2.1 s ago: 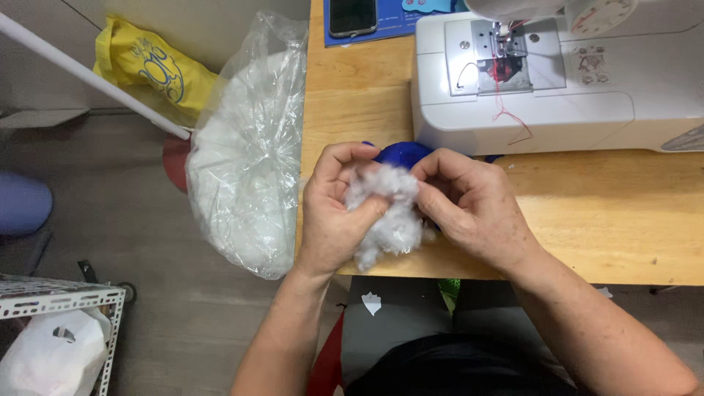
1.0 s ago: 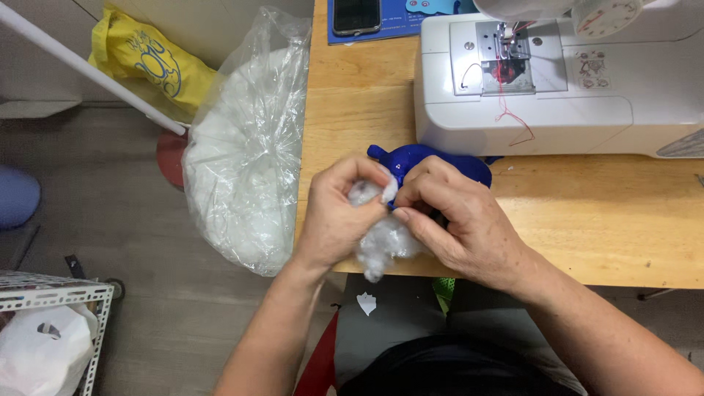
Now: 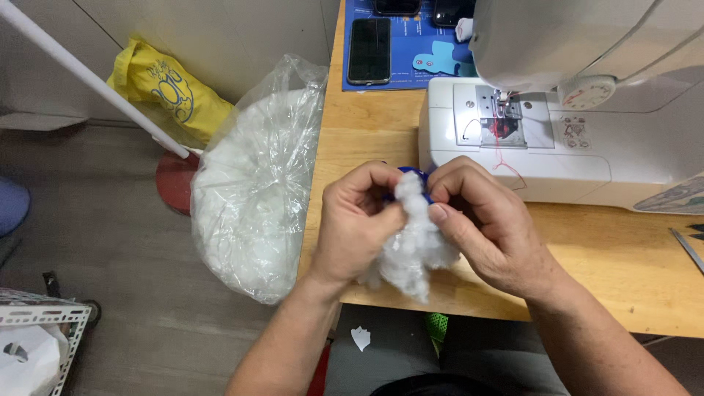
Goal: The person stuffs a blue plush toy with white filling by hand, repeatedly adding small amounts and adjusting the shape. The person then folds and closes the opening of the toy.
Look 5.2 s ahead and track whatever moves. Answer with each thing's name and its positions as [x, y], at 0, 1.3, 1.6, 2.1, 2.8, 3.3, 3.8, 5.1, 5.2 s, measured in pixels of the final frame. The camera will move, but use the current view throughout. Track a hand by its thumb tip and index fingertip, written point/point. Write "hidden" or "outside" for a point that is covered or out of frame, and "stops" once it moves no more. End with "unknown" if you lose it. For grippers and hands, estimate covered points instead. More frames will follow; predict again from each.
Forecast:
blue plush toy: [416, 181] [407, 190] [410, 191] [410, 193] [412, 189] [425, 199] [467, 138] [490, 111] [484, 117]
clump of white filling: [411, 242] [390, 265] [386, 256] [384, 264] [385, 261] [370, 282] [412, 245] [463, 223] [458, 228]
left hand: [420, 208]/[410, 195] [373, 211]/[385, 185] [380, 251]/[387, 175] [395, 223]/[391, 218] [388, 257]/[401, 221] [373, 243]/[395, 237] [425, 210]/[403, 186] [456, 181]/[450, 169] [441, 178]/[436, 171]
right hand: [435, 212]/[438, 217] [398, 233]/[404, 234] [404, 231]/[411, 233] [411, 232]/[417, 235] [401, 230]/[405, 233] [390, 239]/[395, 242] [446, 228]/[450, 231] [492, 192]/[495, 201] [467, 211]/[468, 221]

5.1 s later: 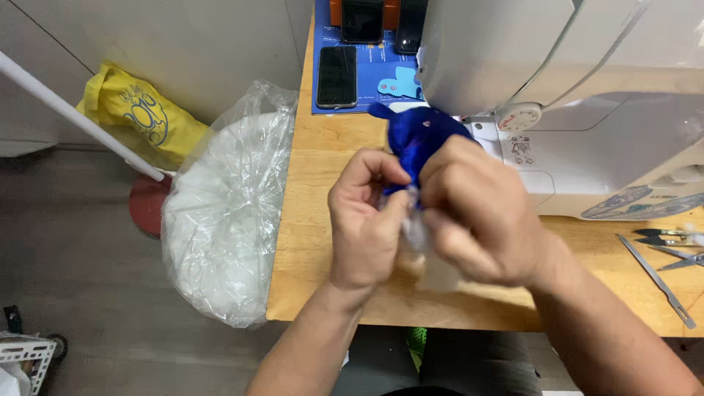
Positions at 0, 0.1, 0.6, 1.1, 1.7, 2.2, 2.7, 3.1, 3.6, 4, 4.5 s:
blue plush toy: [429, 134] [424, 140] [432, 139] [439, 135] [448, 130] [458, 146] [471, 160] [452, 148] [455, 178] [431, 173] [444, 196]
clump of white filling: [416, 236] [413, 241] [401, 261] [395, 239] [402, 230] [394, 245] [396, 246] [417, 248] [396, 311] [395, 288] [398, 287]
left hand: [409, 197]/[401, 187] [395, 195]/[388, 189] [385, 190]/[373, 173] [407, 199]/[388, 181] [382, 213]/[415, 183] [412, 191]/[406, 159] [405, 194]/[416, 187] [407, 209]/[406, 196] [389, 242]/[377, 234] [392, 240]/[365, 240] [404, 209]/[398, 192]
right hand: [431, 208]/[436, 215] [409, 226]/[413, 235] [402, 205]/[404, 206] [425, 204]/[429, 211] [431, 196]/[434, 202] [417, 211]/[423, 215] [412, 219]/[415, 219] [463, 223]/[436, 212] [441, 233]/[396, 149] [387, 215]/[378, 183] [404, 218]/[387, 189]

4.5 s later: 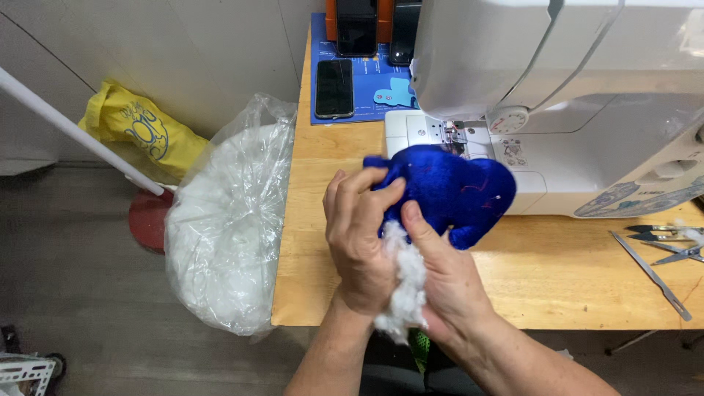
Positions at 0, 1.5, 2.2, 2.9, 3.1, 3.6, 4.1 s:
blue plush toy: [445, 194] [463, 169] [468, 185] [487, 183] [467, 195] [485, 180] [484, 183]
clump of white filling: [405, 280] [418, 253] [423, 259] [416, 237] [406, 248] [414, 247] [429, 243]
left hand: [408, 206]/[402, 190] [402, 249]/[408, 239] [416, 294]/[417, 252] [420, 238]/[427, 234] [404, 223]/[416, 214] [410, 276]/[432, 248] [418, 257]/[439, 246]
right hand: [408, 216]/[390, 191] [425, 195]/[405, 207] [432, 195]/[403, 217] [450, 191]/[419, 211] [423, 212]/[402, 229] [453, 193]/[416, 197] [456, 191]/[413, 212]

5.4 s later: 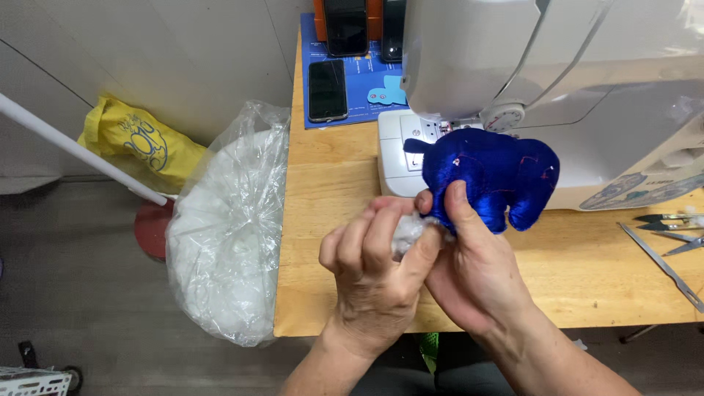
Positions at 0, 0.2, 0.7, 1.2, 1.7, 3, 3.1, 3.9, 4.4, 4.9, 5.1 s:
blue plush toy: [487, 174] [469, 191] [491, 172] [488, 173] [487, 187] [486, 169] [487, 167] [463, 187] [473, 181] [480, 177] [491, 175]
clump of white filling: [411, 233] [412, 234] [412, 235] [434, 244] [427, 248] [415, 228] [422, 235] [406, 244] [396, 249] [421, 234] [420, 230]
left hand: [427, 232]/[438, 226] [403, 211]/[410, 213] [438, 265]/[382, 226] [442, 279]/[451, 238] [437, 261]/[421, 264] [418, 219]/[397, 223] [417, 227]/[401, 211] [406, 227]/[412, 224] [417, 275]/[425, 247] [424, 251]/[430, 243] [426, 245]/[432, 229]
right hand: [461, 189]/[425, 216] [434, 212]/[408, 231] [477, 178]/[439, 207] [476, 186]/[440, 219] [437, 215]/[407, 206] [441, 203]/[400, 194] [443, 198]/[397, 194] [430, 213]/[403, 201] [455, 193]/[423, 183] [448, 197]/[417, 222] [452, 192]/[423, 219]

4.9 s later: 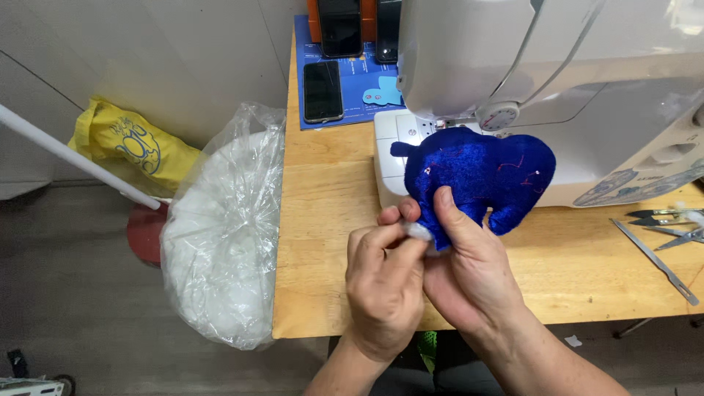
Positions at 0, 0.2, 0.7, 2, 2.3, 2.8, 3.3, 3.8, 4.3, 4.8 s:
blue plush toy: [476, 174] [487, 172] [475, 180] [458, 197] [453, 208] [461, 200] [455, 209] [456, 223] [449, 219] [438, 214]
left hand: [421, 249]/[427, 240] [423, 243]/[429, 227] [401, 233]/[412, 205] [424, 278]/[417, 253] [408, 251]/[407, 243] [396, 253]/[389, 259] [411, 245]/[410, 242] [434, 260]/[417, 190] [420, 263]/[410, 177] [410, 222]/[421, 189]
right hand: [445, 195]/[414, 220] [448, 189]/[420, 217] [416, 212]/[399, 228] [425, 253]/[409, 229] [477, 238]/[478, 177] [491, 218]/[480, 166] [478, 268]/[480, 161] [478, 294]/[442, 188] [492, 249]/[467, 187] [450, 243]/[438, 190]

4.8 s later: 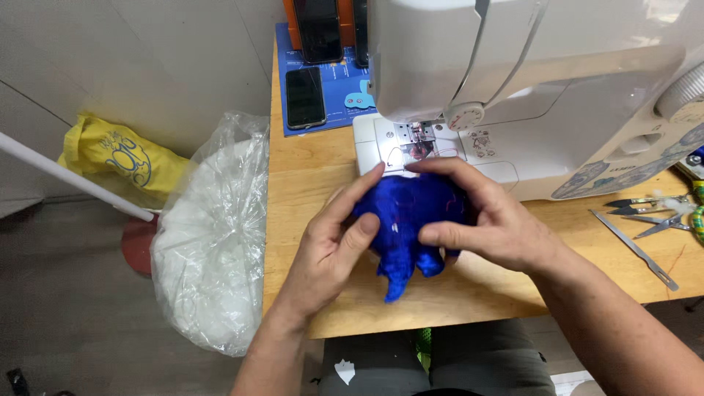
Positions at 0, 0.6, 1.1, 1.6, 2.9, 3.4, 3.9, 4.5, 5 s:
blue plush toy: [411, 215] [418, 221] [432, 213] [418, 214] [418, 224] [426, 218] [435, 196] [452, 198] [453, 201]
left hand: [381, 224]/[393, 191] [395, 226]/[403, 198] [420, 267]/[408, 183] [415, 257]/[396, 177] [407, 281]/[388, 184] [405, 255]/[389, 195] [390, 245]/[374, 242] [370, 239]/[382, 239] [394, 235]/[381, 236]
right hand: [424, 243]/[413, 191] [428, 251]/[421, 200] [440, 263]/[445, 167] [440, 266]/[437, 163] [457, 254]/[432, 174] [464, 245]/[445, 178] [468, 222]/[469, 165] [486, 228]/[491, 181] [478, 243]/[513, 190]

